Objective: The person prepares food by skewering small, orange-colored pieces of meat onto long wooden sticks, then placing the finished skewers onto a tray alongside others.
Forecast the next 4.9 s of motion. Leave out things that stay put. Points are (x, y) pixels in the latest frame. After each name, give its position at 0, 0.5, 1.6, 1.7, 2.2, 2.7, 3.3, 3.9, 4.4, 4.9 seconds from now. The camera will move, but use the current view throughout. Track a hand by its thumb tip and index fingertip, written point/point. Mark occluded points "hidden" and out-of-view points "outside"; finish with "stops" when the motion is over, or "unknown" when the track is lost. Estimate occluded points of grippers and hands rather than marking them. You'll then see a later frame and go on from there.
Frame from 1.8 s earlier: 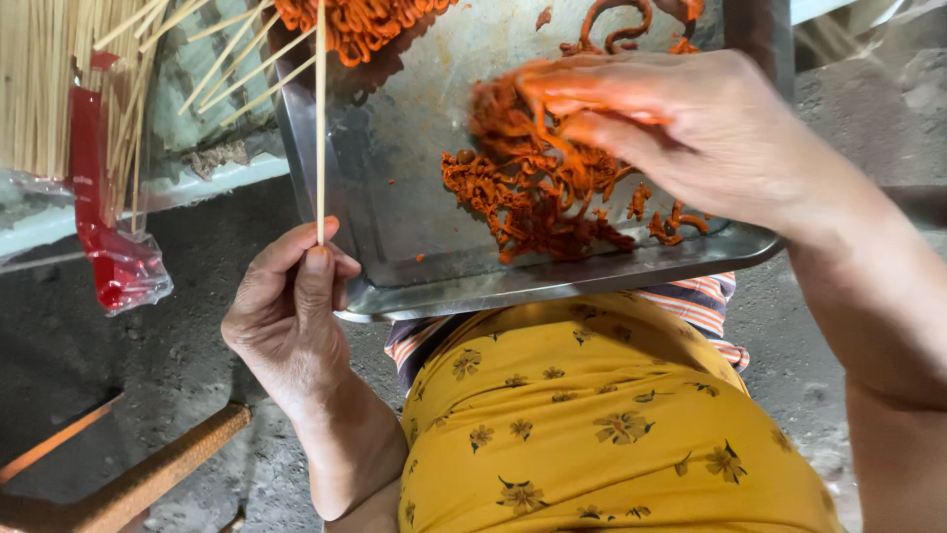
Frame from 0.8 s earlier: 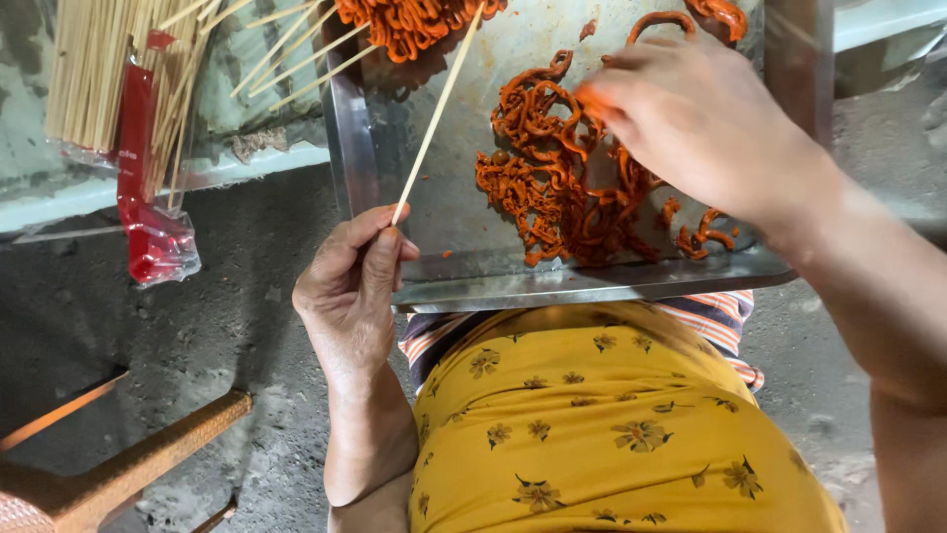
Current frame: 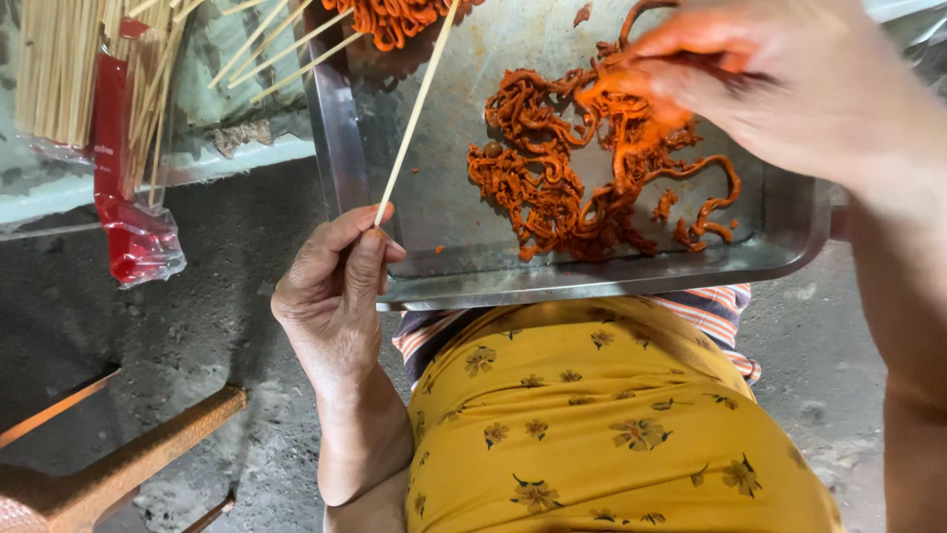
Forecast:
wooden skewer: (413, 118) (418, 119) (435, 135) (429, 135) (434, 138) (503, 165) (470, 155) (482, 165) (536, 183) (602, 206)
orange meat strip: hidden hidden hidden hidden hidden hidden hidden (626, 154) (676, 162) (667, 170)
left hand: (379, 237)/(373, 211) (388, 233)/(383, 213) (398, 243)/(398, 228) (395, 243)/(394, 227) (396, 246)/(390, 225) (442, 252)/(445, 231) (421, 239)/(417, 216) (428, 243)/(427, 220) (457, 259)/(459, 236) (507, 271)/(543, 243)
right hand: (651, 86)/(640, 68) (695, 113)/(668, 55) (737, 199)/(717, 167) (749, 205)/(728, 165) (697, 171)/(700, 139) (730, 168)/(735, 132) (671, 144)/(695, 125) (678, 185)/(671, 160) (723, 177)/(741, 153) (708, 152)/(690, 129)

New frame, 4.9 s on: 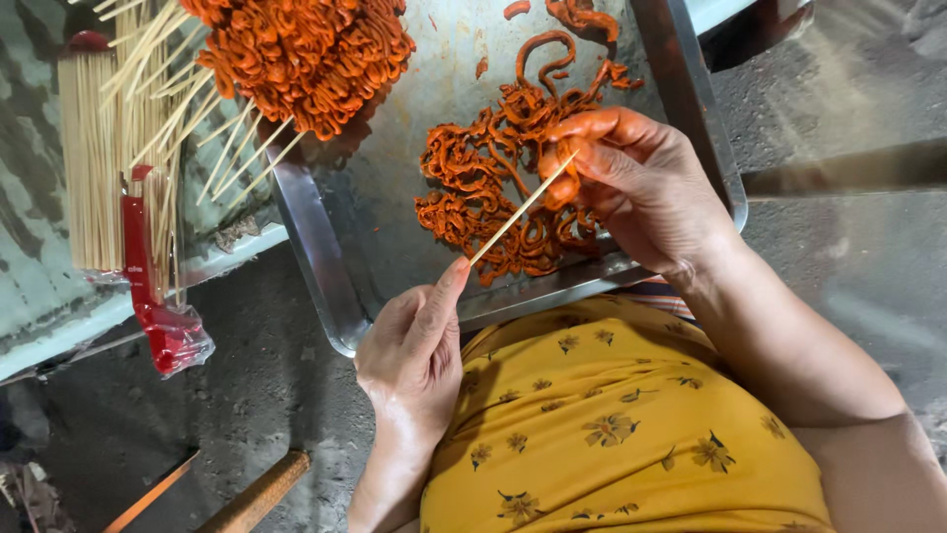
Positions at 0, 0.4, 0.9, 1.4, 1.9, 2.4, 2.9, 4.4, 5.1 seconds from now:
wooden skewer: (511, 221) (506, 221) (499, 224) (502, 220) (498, 227) (500, 227) (503, 221) (499, 222) (491, 216)
orange meat strip: (561, 175) (564, 169) (558, 167) (557, 168) (555, 171) (554, 177) (552, 172) (554, 167) (549, 156)
left hand: (451, 295)/(454, 268) (446, 295)/(452, 266) (440, 300)/(445, 269) (440, 295)/(447, 266) (437, 295)/(441, 268) (443, 293)/(445, 268) (463, 276)/(460, 250) (452, 279)/(447, 260) (450, 278)/(441, 258)
right hand: (589, 150)/(570, 134) (589, 139)/(574, 126) (576, 150)/(562, 131) (581, 150)/(575, 133) (580, 178)/(576, 150) (583, 168)/(571, 147) (567, 164)/(558, 142) (592, 148)/(580, 136) (589, 143)/(572, 113)

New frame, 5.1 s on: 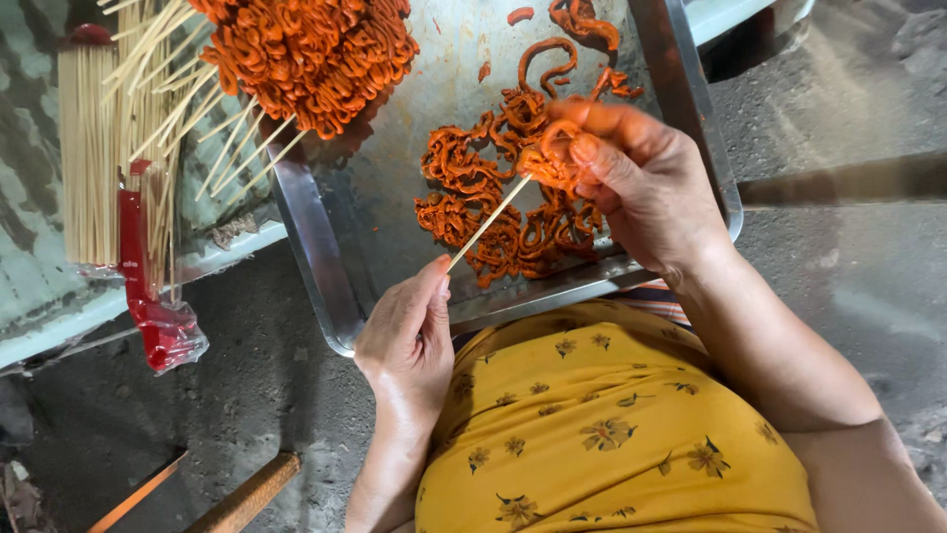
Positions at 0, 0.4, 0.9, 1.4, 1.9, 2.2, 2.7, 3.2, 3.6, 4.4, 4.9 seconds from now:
orange meat strip: (549, 161) (553, 166) (547, 162) (551, 171) (525, 202) (505, 192) (522, 199) (526, 206) (520, 213) (525, 206) (527, 205)
left hand: (448, 282)/(439, 262) (451, 280)/(443, 262) (449, 283)/(440, 263) (452, 283)/(446, 264) (465, 278)/(457, 263) (444, 270)/(432, 255) (462, 277)/(448, 261) (467, 285)/(459, 267) (445, 294)/(447, 274) stops
right hand: (590, 148)/(572, 118) (588, 148)/(580, 137) (581, 170)/(575, 146) (579, 170)/(572, 150) (548, 196)/(537, 173) (547, 221)/(547, 190) (597, 158)/(591, 149) (600, 146)/(597, 135) (591, 154)/(593, 132) (591, 139)/(569, 144) (588, 148)/(571, 138)

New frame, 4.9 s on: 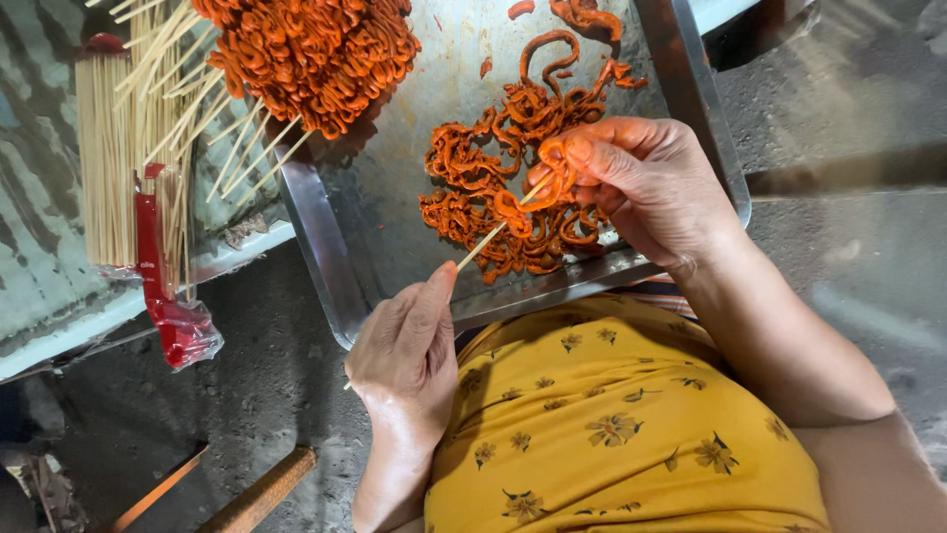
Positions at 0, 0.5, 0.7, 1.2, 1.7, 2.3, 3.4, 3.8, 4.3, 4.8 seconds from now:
right hand: (587, 143)/(570, 134) (590, 129)/(569, 131) (588, 135)/(568, 134) (581, 153)/(570, 129) (573, 163)/(569, 142) (584, 172)/(561, 199) (585, 149)/(568, 138) (582, 164)/(572, 140) (591, 164)/(582, 146) (551, 198)/(540, 181)

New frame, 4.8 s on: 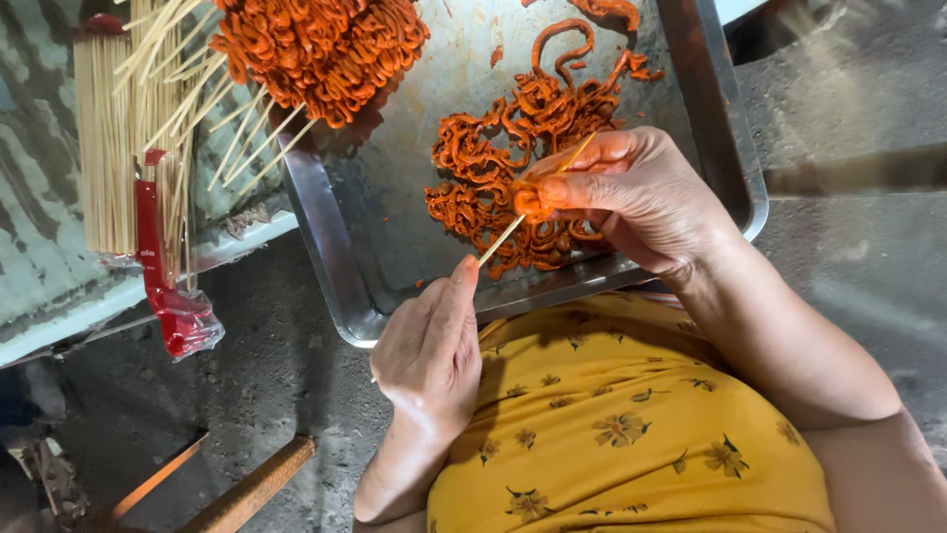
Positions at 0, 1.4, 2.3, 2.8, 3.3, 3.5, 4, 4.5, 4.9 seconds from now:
wooden skewer: (513, 225) (442, 169) (427, 151) (426, 154) (429, 150) (432, 149) (444, 147) (436, 155) (438, 153)
orange meat strip: (534, 201) (429, 209) (418, 196) (418, 194) (419, 195) (420, 198) stops
left hand: (468, 282)/(464, 263) (413, 262)/(404, 243) (406, 247)/(396, 233) (406, 244)/(396, 231) (409, 243)/(399, 229) stops
right hand: (562, 189)/(551, 171) (587, 208)/(568, 174) (669, 103)/(668, 69) (694, 127)/(684, 102) (715, 125)/(702, 99) (711, 111)/(671, 101) (551, 127)/(574, 106) (616, 123)/(613, 103) (609, 158)/(589, 115)

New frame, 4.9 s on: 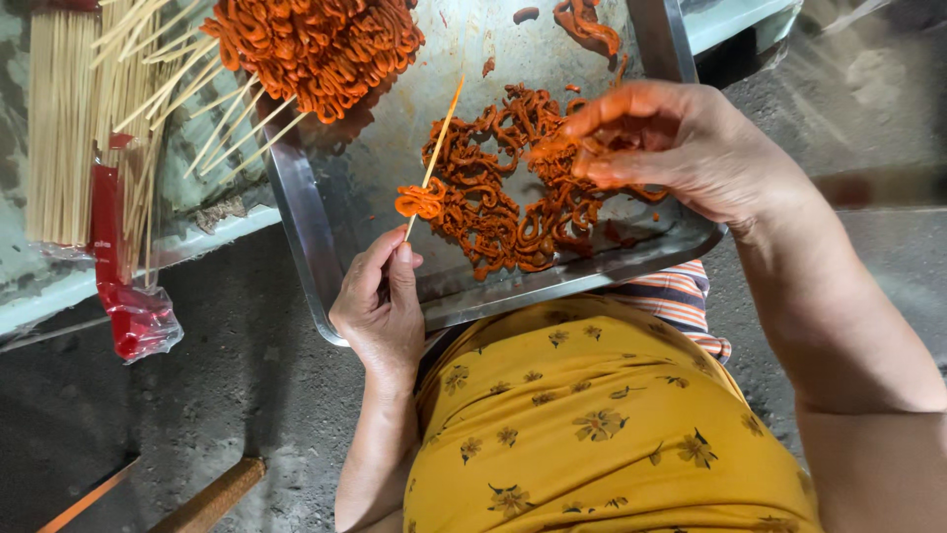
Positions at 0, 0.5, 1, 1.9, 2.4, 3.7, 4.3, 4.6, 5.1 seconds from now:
wooden skewer: (435, 155) (433, 159) (447, 163) (529, 200) (530, 203) (517, 200) (519, 199) (514, 189) (518, 191)
orange meat strip: (420, 200) (419, 198) (430, 202) (496, 235) (496, 235) (484, 234) stops
orange meat strip: hidden hidden hidden (603, 127) (596, 143) (579, 138) (562, 127) (562, 139) (574, 129)
left hand: (406, 245)/(399, 231) (405, 247)/(399, 229) (411, 247)/(405, 232) (465, 274)/(458, 251) (471, 278)/(465, 252) (452, 278)/(450, 256) (463, 279)/(457, 261) (457, 272)/(447, 249) (456, 274)/(452, 254)
right hand: (598, 164)/(579, 126) (613, 168)/(588, 125) (618, 169)/(582, 135) (637, 103)/(614, 79) (622, 114)/(610, 98) (604, 132)/(596, 109) (583, 144)/(572, 117) (618, 136)/(622, 82) (611, 102)/(584, 96)

